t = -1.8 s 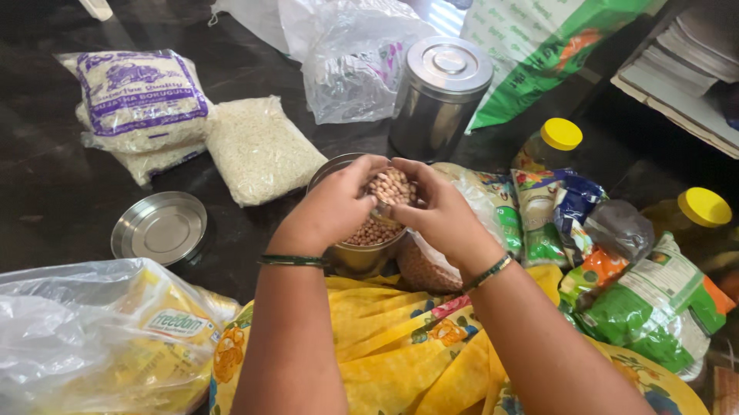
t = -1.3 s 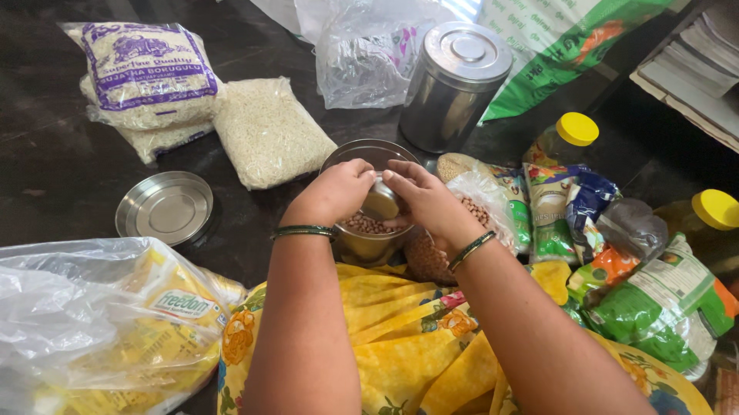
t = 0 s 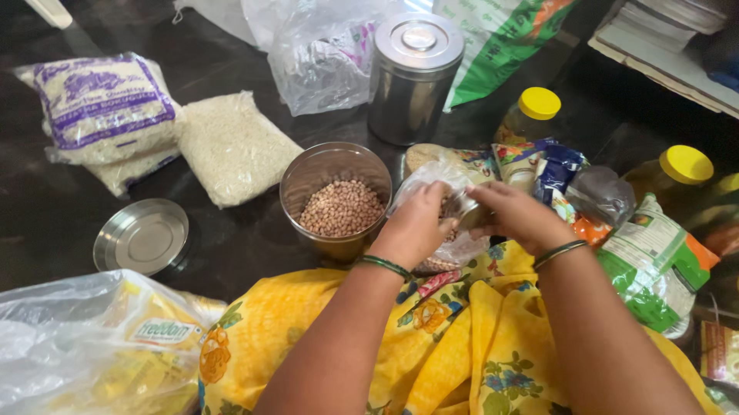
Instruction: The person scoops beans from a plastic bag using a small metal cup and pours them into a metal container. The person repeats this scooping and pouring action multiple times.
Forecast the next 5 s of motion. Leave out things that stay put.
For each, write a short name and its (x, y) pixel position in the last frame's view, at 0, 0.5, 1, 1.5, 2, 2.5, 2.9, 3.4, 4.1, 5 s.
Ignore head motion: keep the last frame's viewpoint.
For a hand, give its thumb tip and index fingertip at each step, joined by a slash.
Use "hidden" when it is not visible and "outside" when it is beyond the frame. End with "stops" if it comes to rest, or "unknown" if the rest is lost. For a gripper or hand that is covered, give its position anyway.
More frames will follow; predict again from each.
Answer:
small metal cup: (462, 207) (447, 219) (454, 216) (455, 212) (451, 214) (448, 213) (446, 213) (445, 199) (351, 186) (349, 193)
left hand: (451, 223)/(444, 193) (421, 225)/(424, 204) (439, 220)/(447, 194) (437, 221)/(445, 195) (432, 221)/(445, 196) (433, 216)/(441, 192) (432, 224)/(438, 193) (429, 207)/(437, 172) (332, 185)/(338, 161) (320, 162)/(320, 178)
right hand: (471, 187)/(462, 195) (443, 235)/(451, 219) (448, 226)/(455, 205) (446, 226)/(464, 219) (441, 230)/(456, 199) (437, 233)/(450, 193) (439, 235)/(441, 192) (436, 221)/(439, 177) (346, 191)/(350, 152) (349, 157)/(353, 181)

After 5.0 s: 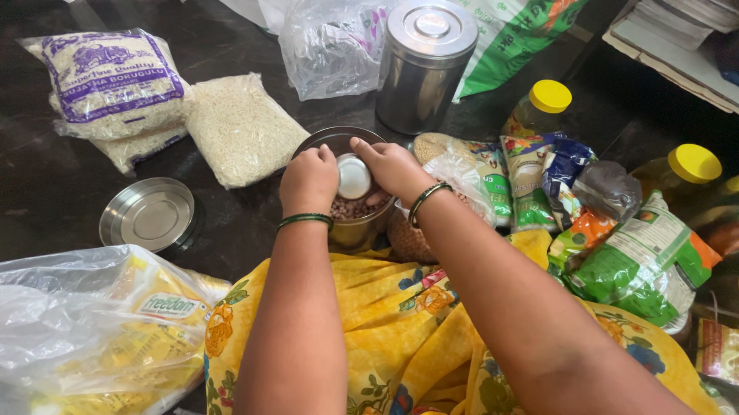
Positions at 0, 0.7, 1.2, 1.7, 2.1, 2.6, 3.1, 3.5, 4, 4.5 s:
small metal cup: (352, 178) (464, 173) (464, 203) (456, 201) (453, 201) (456, 203) (458, 202) (463, 197) (409, 173) (351, 177)
left hand: (324, 146)/(324, 162) (450, 162)/(444, 162) (450, 200)/(452, 188) (438, 204)/(445, 174) (434, 193)/(441, 176) (433, 193)/(441, 180) (431, 198)/(443, 177) (452, 170)/(458, 154) (397, 134)/(402, 136) (341, 130)/(342, 147)
right hand: (354, 141)/(357, 166) (482, 159)/(460, 157) (454, 211)/(463, 198) (449, 218)/(464, 206) (446, 215)/(459, 195) (449, 225)/(464, 192) (450, 224)/(458, 186) (457, 218)/(461, 173) (401, 189)/(402, 146) (343, 158)/(340, 146)

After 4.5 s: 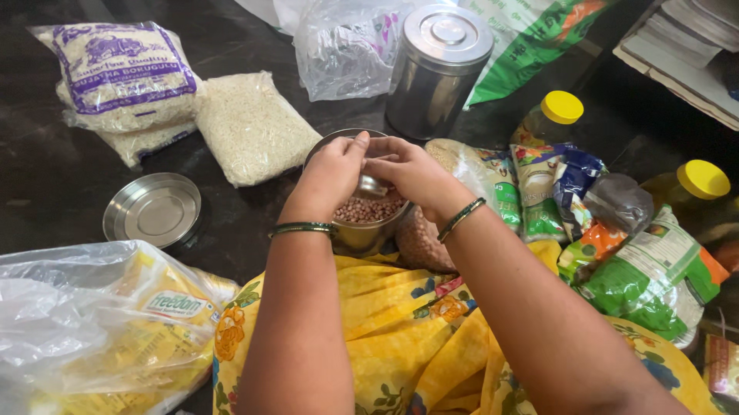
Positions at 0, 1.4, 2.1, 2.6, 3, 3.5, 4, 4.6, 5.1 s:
small metal cup: (371, 182) (491, 198) (474, 209) (464, 216) (459, 218) (456, 222) (465, 216) (426, 177) (377, 173)
left hand: (364, 134)/(362, 152) (485, 213)/(494, 175) (464, 216)/(464, 210) (445, 210)/(447, 204) (446, 208)/(448, 205) (444, 214)/(452, 203) (454, 202)/(465, 188) (415, 163)/(424, 141) (361, 140)/(354, 144)
right hand: (365, 163)/(361, 150) (497, 192)/(487, 189) (458, 233)/(456, 221) (456, 231)/(466, 223) (448, 238)/(464, 203) (447, 243)/(460, 209) (456, 236)/(467, 199) (418, 197)/(424, 150) (381, 148)/(376, 153)

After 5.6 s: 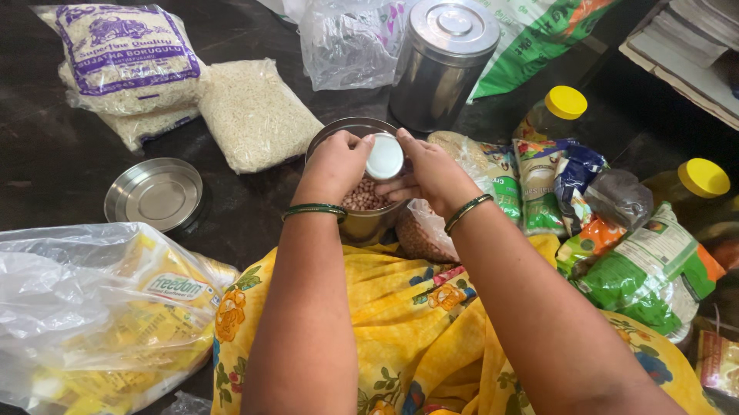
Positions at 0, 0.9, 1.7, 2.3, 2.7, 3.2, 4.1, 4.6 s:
small metal cup: (383, 157) (466, 212) (469, 205) (474, 207) (474, 207) (470, 192) (372, 170) (372, 160)
left hand: (372, 138)/(357, 148) (457, 212)/(465, 198) (449, 212)/(462, 185) (451, 215)/(473, 192) (454, 212)/(471, 183) (465, 169)/(466, 161) (381, 151)/(353, 141) (368, 157)/(346, 158)
right hand: (400, 131)/(382, 153) (457, 221)/(459, 198) (461, 219)/(476, 208) (461, 221)/(482, 192) (464, 224)/(475, 191) (461, 211)/(469, 165) (382, 141)/(375, 144) (393, 139)/(372, 152)

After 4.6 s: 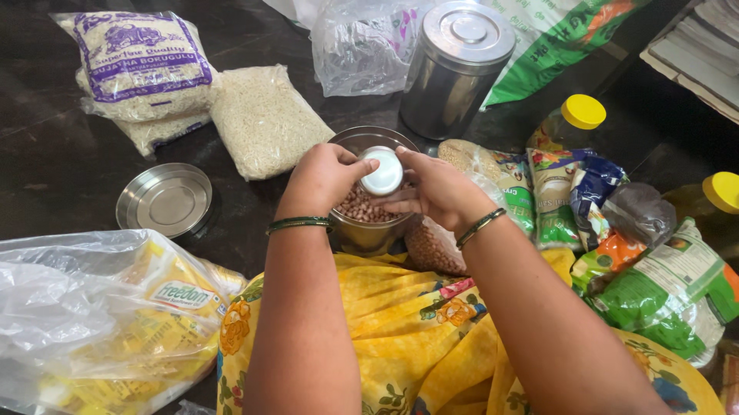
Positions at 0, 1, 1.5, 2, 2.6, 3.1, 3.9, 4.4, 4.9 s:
small metal cup: (380, 171) (476, 224) (477, 225) (474, 226) (482, 226) (483, 201) (378, 178) (376, 173) (427, 155)
left hand: (375, 167)/(354, 167) (458, 230)/(462, 213) (463, 217)/(474, 193) (454, 222)/(467, 205) (474, 208)/(477, 198) (471, 175)/(479, 173) (376, 140)/(361, 161) (374, 141)/(355, 172) (434, 148)/(411, 142)
right hand: (401, 150)/(380, 162) (471, 241)/(474, 228) (470, 235)/(477, 213) (471, 244)/(485, 226) (471, 240)/(483, 206) (472, 219)/(479, 177) (383, 152)/(382, 151) (397, 148)/(387, 160) (458, 145)/(442, 143)

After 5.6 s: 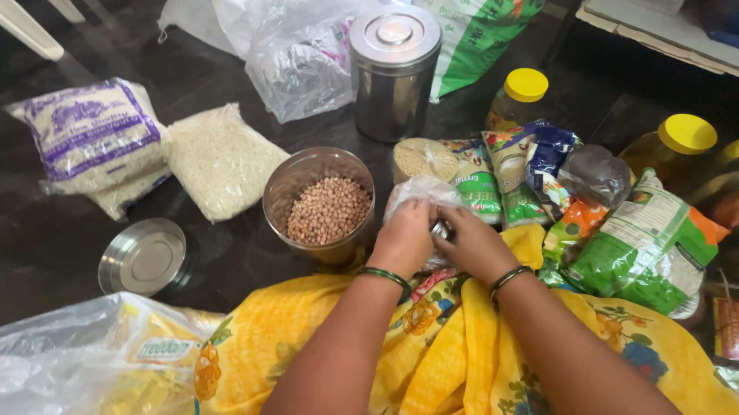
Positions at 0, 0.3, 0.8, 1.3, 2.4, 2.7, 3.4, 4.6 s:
small metal cup: (440, 229) (436, 222) (436, 220) (442, 221) (428, 215) (383, 201) (325, 202) (382, 179)
left hand: (428, 231)/(427, 218) (416, 231)/(415, 213) (422, 224)/(428, 202) (421, 220)/(433, 201) (401, 214)/(425, 188) (357, 197)/(370, 170) (312, 178)/(306, 190) (378, 186)/(360, 168)
right hand: (430, 238)/(433, 213) (437, 243)/(446, 225) (437, 235)/(438, 211) (439, 244)/(451, 213) (419, 235)/(426, 191) (377, 226)/(377, 173) (324, 181)/(324, 179) (409, 167)/(392, 169)

